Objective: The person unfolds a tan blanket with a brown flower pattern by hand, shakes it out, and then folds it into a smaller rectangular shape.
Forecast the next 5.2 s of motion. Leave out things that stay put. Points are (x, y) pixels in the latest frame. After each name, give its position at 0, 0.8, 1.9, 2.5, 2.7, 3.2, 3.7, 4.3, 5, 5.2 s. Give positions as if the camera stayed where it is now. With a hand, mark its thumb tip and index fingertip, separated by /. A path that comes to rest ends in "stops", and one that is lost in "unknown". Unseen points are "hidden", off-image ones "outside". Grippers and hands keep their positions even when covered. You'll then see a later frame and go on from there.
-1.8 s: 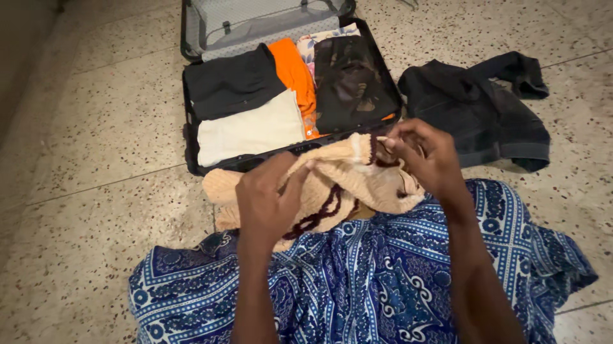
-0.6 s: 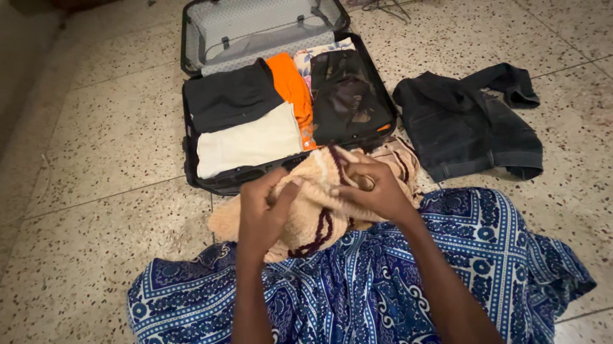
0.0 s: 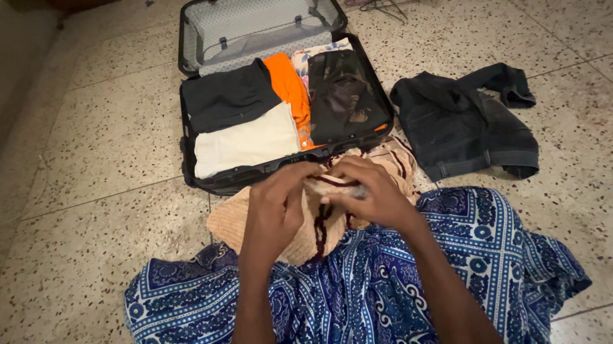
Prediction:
tan blanket with brown flower pattern: (314, 208) (308, 197) (297, 201) (305, 192) (303, 183) (288, 202) (291, 199) (300, 202) (315, 203) (311, 202)
left hand: (299, 182)/(315, 162) (254, 176)/(262, 161) (212, 173)/(218, 160) (207, 177)/(212, 162) (194, 178)/(199, 163) (186, 174)/(191, 162) (195, 172)/(201, 158) (238, 178)/(233, 165) (282, 190)/(273, 192) (264, 178)/(265, 170)
right hand: (329, 201)/(335, 180) (360, 206)/(360, 188) (351, 219)/(348, 204) (382, 150)/(380, 142) (395, 110)/(394, 106) (348, 238)/(355, 217) (345, 176)/(346, 168) (340, 207)/(327, 183) (338, 210)/(323, 198) (344, 188)/(343, 196)

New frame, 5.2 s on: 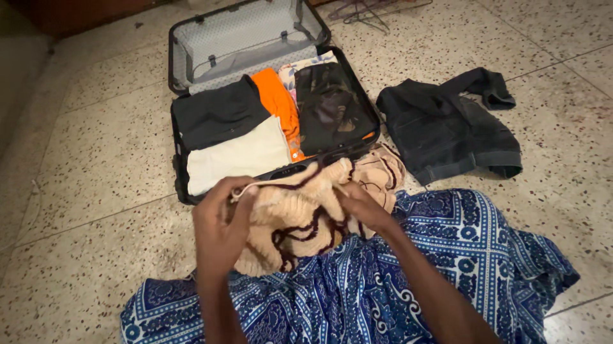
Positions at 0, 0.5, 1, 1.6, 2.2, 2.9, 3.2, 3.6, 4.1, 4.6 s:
tan blanket with brown flower pattern: (302, 212) (301, 217) (295, 219) (292, 220) (302, 206) (307, 217) (337, 243) (327, 244) (330, 236) (329, 236)
left hand: (252, 192)/(253, 183) (262, 208)/(240, 200) (235, 196)/(225, 198) (243, 204)/(219, 202) (240, 174)/(233, 164) (396, 289)/(407, 264) (324, 239)/(328, 234) (274, 214)/(263, 210) (269, 214)/(258, 221) (255, 206)/(252, 210)
right hand: (335, 196)/(335, 204) (345, 174)/(340, 188) (333, 206)/(335, 203) (326, 217)/(328, 205) (384, 164)/(386, 181) (382, 171)/(366, 196) (368, 194)/(381, 198) (375, 197)/(381, 189) (390, 160)/(389, 153) (382, 168)/(382, 169)

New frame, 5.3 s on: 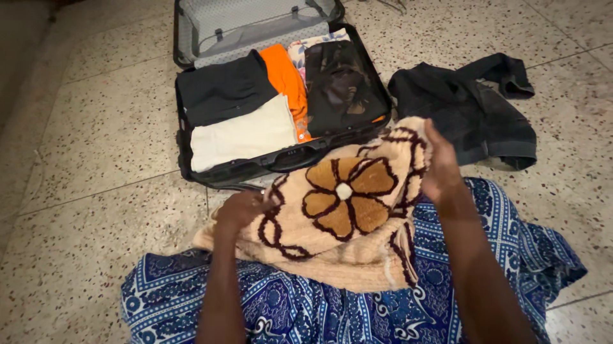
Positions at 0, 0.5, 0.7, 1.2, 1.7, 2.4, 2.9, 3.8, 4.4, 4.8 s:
tan blanket with brown flower pattern: (330, 212) (330, 214) (321, 209) (328, 218) (321, 222) (311, 199) (317, 216) (326, 226) (330, 208) (331, 210)
left hand: (276, 201)/(266, 204) (263, 185)/(258, 189) (263, 168)/(262, 172) (321, 220)/(318, 221) (292, 207)/(261, 209) (260, 129)/(256, 119) (288, 168)/(290, 148) (343, 227)/(340, 225) (325, 195)/(316, 177) (310, 169)/(311, 165)
right hand: (427, 120)/(400, 122) (402, 135)/(400, 140) (372, 154)/(394, 140) (352, 157)/(348, 145) (318, 185)/(319, 181) (374, 141)/(377, 137) (333, 201)/(339, 137) (375, 237)/(358, 219) (363, 205)/(367, 192) (371, 152)/(369, 137)

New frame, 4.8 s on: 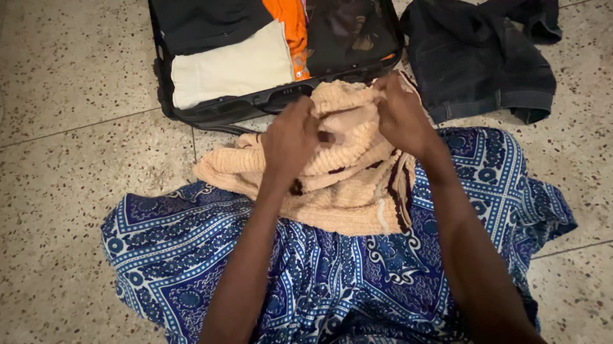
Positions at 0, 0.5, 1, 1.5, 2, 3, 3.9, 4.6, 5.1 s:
tan blanket with brown flower pattern: (330, 164) (330, 159) (333, 162) (328, 150) (333, 159) (326, 163) (332, 152) (344, 155) (340, 149)
left hand: (310, 117)/(311, 113) (307, 113)/(300, 102) (292, 116)/(287, 105) (254, 85)/(262, 80) (267, 138)/(264, 127) (252, 149)/(250, 137) (237, 117)/(232, 106) (281, 158)/(268, 143) (241, 142)/(240, 121)
right hand: (380, 101)/(380, 83) (419, 88)/(407, 74) (426, 91)/(402, 103) (421, 85)/(405, 61) (458, 85)/(446, 76) (440, 130)/(446, 109) (490, 78)/(503, 64) (542, 58)/(568, 43) (542, 58)/(564, 42)

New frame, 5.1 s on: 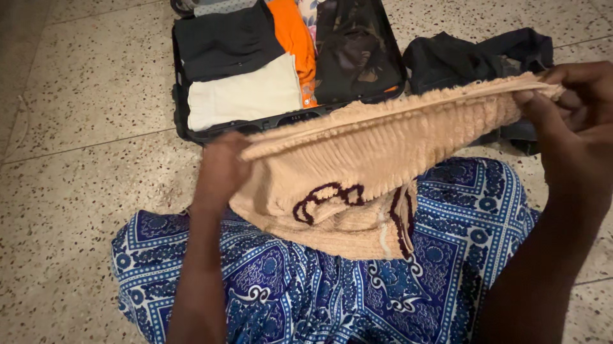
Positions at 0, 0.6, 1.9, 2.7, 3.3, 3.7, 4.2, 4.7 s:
tan blanket with brown flower pattern: (345, 172) (339, 171) (336, 175) (332, 166) (338, 172) (333, 168) (324, 159) (328, 181)
left hand: (252, 162)/(252, 144) (233, 156)/(235, 143) (230, 157)/(228, 156) (187, 142)/(172, 121) (214, 159)/(209, 143) (203, 146)/(202, 155) (160, 135)/(139, 133) (203, 174)/(198, 165)
right hand: (526, 97)/(544, 84) (514, 85)/(533, 78) (510, 70)/(514, 67) (530, 71)/(536, 64) (557, 73)/(560, 66) (564, 67)/(569, 58) (560, 63)/(569, 50) (500, 77)/(509, 63)

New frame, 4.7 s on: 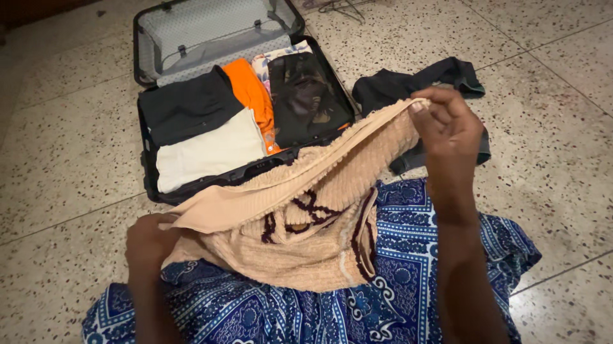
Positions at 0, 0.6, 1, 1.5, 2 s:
tan blanket with brown flower pattern: (297, 215) (284, 212) (283, 217) (286, 212) (269, 208)
left hand: (180, 227)/(174, 219) (142, 231)/(127, 234) (210, 216)/(174, 190) (246, 153)/(246, 155) (187, 166)/(163, 149)
right hand: (414, 107)/(417, 95) (401, 108)/(410, 97) (341, 124)/(348, 99) (299, 171)/(301, 128) (325, 162)/(323, 152)

